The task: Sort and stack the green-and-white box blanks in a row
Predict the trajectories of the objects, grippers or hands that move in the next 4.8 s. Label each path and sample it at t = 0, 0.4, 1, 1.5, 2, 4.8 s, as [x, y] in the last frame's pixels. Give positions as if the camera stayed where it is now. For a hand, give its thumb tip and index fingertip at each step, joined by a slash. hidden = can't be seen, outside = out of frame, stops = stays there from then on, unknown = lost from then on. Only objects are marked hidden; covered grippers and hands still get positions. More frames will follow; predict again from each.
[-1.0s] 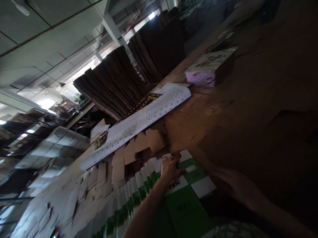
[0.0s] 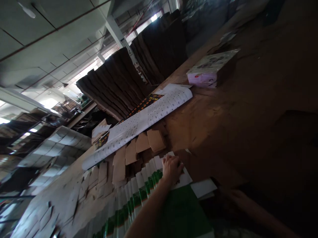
green-and-white box blank: [216, 169] [187, 193] [189, 194] [183, 204] hidden hidden
green-and-white box blank: hidden hidden hidden [210, 174] [185, 200] hidden
right hand: [218, 183]/[221, 200] [208, 193]/[199, 184] [235, 181]/[221, 167] [223, 161]/[215, 149] [226, 181]/[228, 194] [248, 171]/[235, 156]

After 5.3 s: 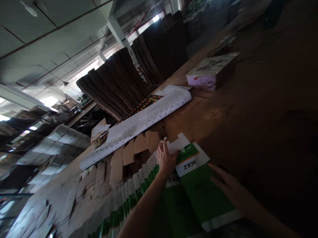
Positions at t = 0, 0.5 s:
green-and-white box blank: [201, 184] [184, 203]
left hand: [176, 151]/[169, 141] [181, 162]/[183, 159]

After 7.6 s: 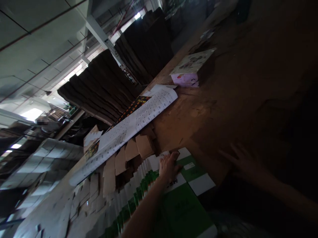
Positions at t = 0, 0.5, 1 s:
green-and-white box blank: hidden [200, 172] [188, 196]
left hand: [180, 165]/[178, 156] [171, 148]/[166, 141] [177, 160]/[179, 158]

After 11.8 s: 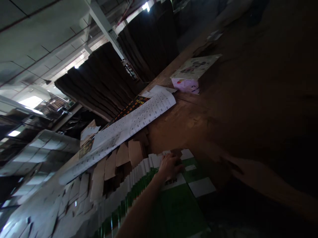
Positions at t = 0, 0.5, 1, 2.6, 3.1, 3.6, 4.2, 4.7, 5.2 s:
green-and-white box blank: hidden [199, 180] [186, 186] hidden hidden hidden hidden hidden hidden
green-and-white box blank: hidden hidden hidden [219, 164] [193, 180] [194, 179] hidden hidden hidden
green-and-white box blank: hidden hidden hidden hidden hidden hidden [194, 166] [186, 177] hidden
green-and-white box blank: hidden hidden hidden hidden hidden hidden hidden [224, 163] [194, 175]
left hand: [182, 163]/[181, 161] [174, 161]/[174, 162] [173, 164]/[175, 166] [178, 159]/[179, 160] [181, 160]/[180, 160] [188, 164]/[181, 155] [181, 150]/[177, 144] [181, 154]/[182, 155] [180, 155]/[181, 157]
right hand: [230, 167]/[218, 156] [224, 168]/[218, 160] [194, 184]/[188, 170] [229, 153]/[221, 151] [200, 185]/[194, 169] [208, 169]/[202, 166] [204, 170]/[199, 168] [226, 151]/[218, 152] [201, 177]/[194, 163]

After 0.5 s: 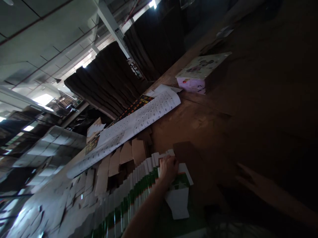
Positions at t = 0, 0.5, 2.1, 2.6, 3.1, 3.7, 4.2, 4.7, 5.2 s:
green-and-white box blank: [204, 182] [190, 188] hidden hidden hidden hidden hidden hidden hidden
green-and-white box blank: hidden hidden [226, 167] [197, 182] [198, 181] hidden hidden hidden hidden
green-and-white box blank: hidden hidden hidden hidden hidden [199, 168] [190, 178] hidden hidden
green-and-white box blank: hidden hidden hidden hidden hidden hidden [231, 167] [198, 177] [199, 174]
left hand: [178, 161]/[178, 162] [177, 165]/[179, 166] [182, 159]/[183, 161] [185, 160]/[184, 161] [193, 165]/[185, 155] [185, 151]/[182, 144] [186, 155]/[187, 156] [184, 155]/[185, 157] [192, 161]/[188, 148]
right hand: [231, 172]/[225, 163] [199, 186]/[192, 172] [238, 157]/[228, 154] [204, 188]/[199, 171] [213, 172]/[207, 168] [210, 173]/[204, 170] [235, 155]/[225, 155] [205, 179]/[199, 164] [237, 169]/[220, 156]

